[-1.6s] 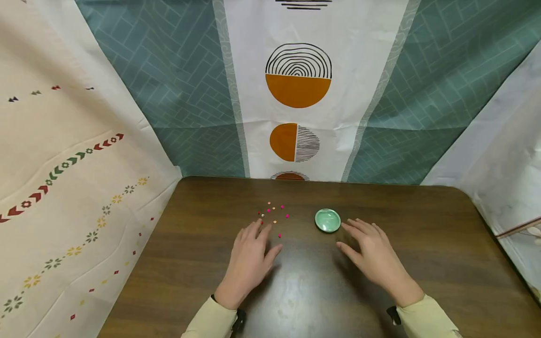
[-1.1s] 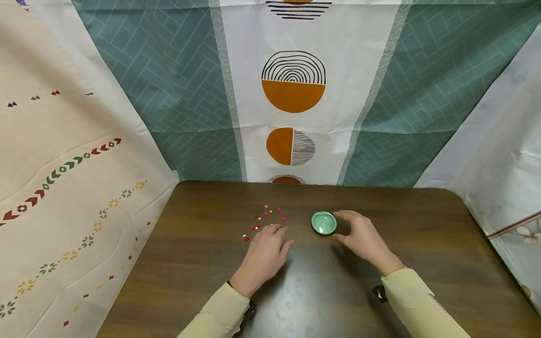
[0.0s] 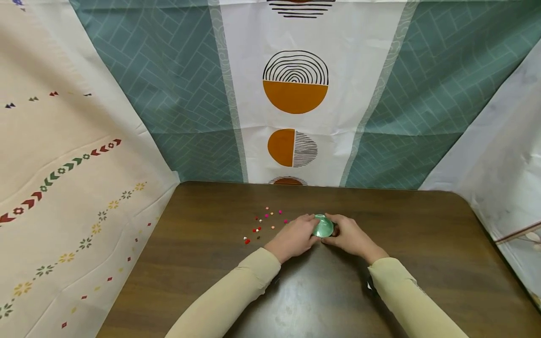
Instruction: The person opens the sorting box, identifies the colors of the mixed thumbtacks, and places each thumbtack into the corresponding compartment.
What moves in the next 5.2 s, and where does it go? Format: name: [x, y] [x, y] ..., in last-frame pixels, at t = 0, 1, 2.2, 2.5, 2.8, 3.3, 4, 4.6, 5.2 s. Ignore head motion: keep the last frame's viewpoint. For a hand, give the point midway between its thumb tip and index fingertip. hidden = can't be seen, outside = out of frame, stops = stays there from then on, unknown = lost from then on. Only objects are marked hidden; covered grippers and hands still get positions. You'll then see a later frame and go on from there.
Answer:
left hand: [317, 229] [317, 232] [316, 229] [316, 228] [315, 229] [317, 221] [314, 203] stops

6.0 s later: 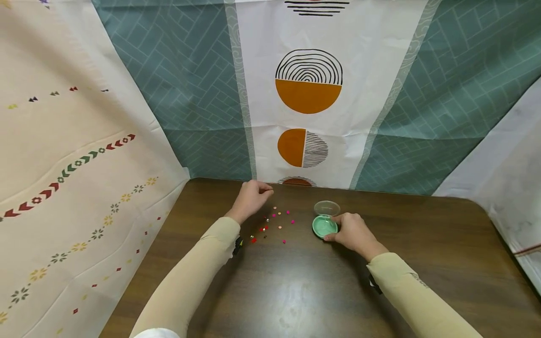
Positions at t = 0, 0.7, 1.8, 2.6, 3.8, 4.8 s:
pink thumbtack: [274, 215] [274, 215] [274, 215] [289, 211] [321, 220] [320, 223]
left hand: [271, 192] [270, 216] [272, 216] [286, 211] [318, 221] [317, 222]

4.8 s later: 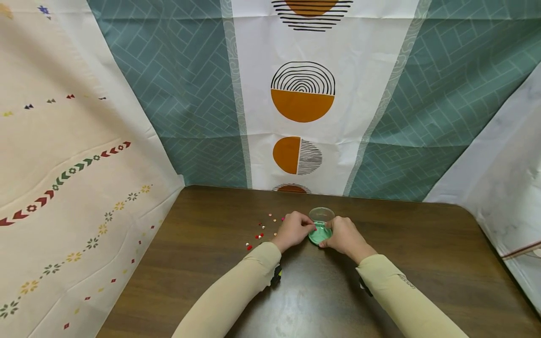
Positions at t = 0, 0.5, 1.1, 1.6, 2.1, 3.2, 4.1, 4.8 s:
pink thumbtack: [279, 249] [279, 249] [279, 249] [279, 249] [279, 250] [280, 222] [304, 211] [313, 227]
left hand: [312, 227] [297, 207] [277, 230] [273, 248] [273, 251] [272, 224] [301, 210] [311, 228]

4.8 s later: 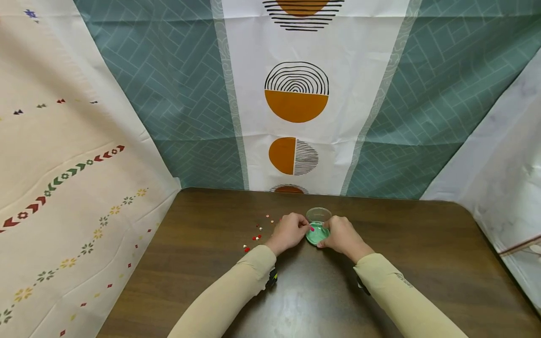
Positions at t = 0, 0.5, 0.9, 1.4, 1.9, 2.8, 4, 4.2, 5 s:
pink thumbtack: [280, 220] [280, 220] [280, 220] [280, 220] [280, 220] [279, 221] [283, 217] [285, 216] [301, 213]
left hand: [308, 228] [308, 231] [309, 231] [305, 222] [279, 204] [277, 222] [280, 216] [282, 214] [297, 212]

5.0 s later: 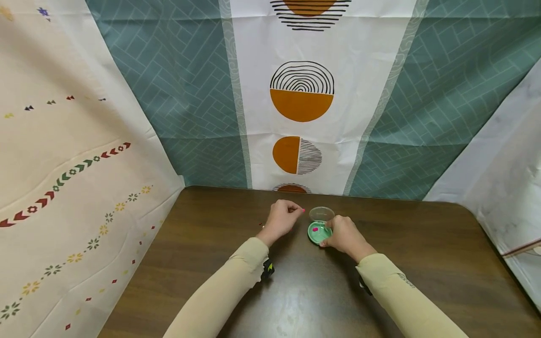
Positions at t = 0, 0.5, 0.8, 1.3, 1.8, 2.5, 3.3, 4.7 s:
pink thumbtack: [304, 212] [311, 222] [313, 226] stops
left hand: [301, 211] [308, 223] [311, 228] [310, 230] [310, 230] [298, 216] [281, 217] [287, 230]

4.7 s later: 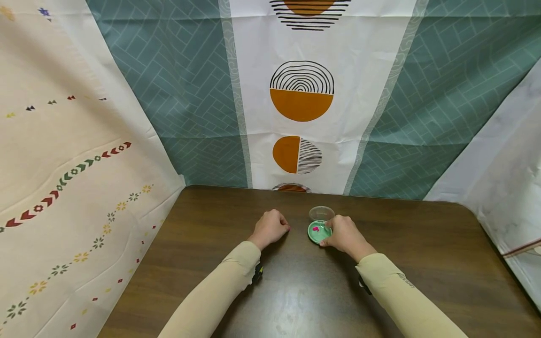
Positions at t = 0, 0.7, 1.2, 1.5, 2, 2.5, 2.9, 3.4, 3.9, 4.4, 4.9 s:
pink thumbtack: [288, 228] [289, 226] [298, 215] [303, 216] [312, 222] [314, 226] stops
left hand: [286, 229] [287, 224] [295, 214] [300, 214] [310, 223] [312, 227] [311, 228] [311, 229] [309, 227] [278, 202] [268, 209]

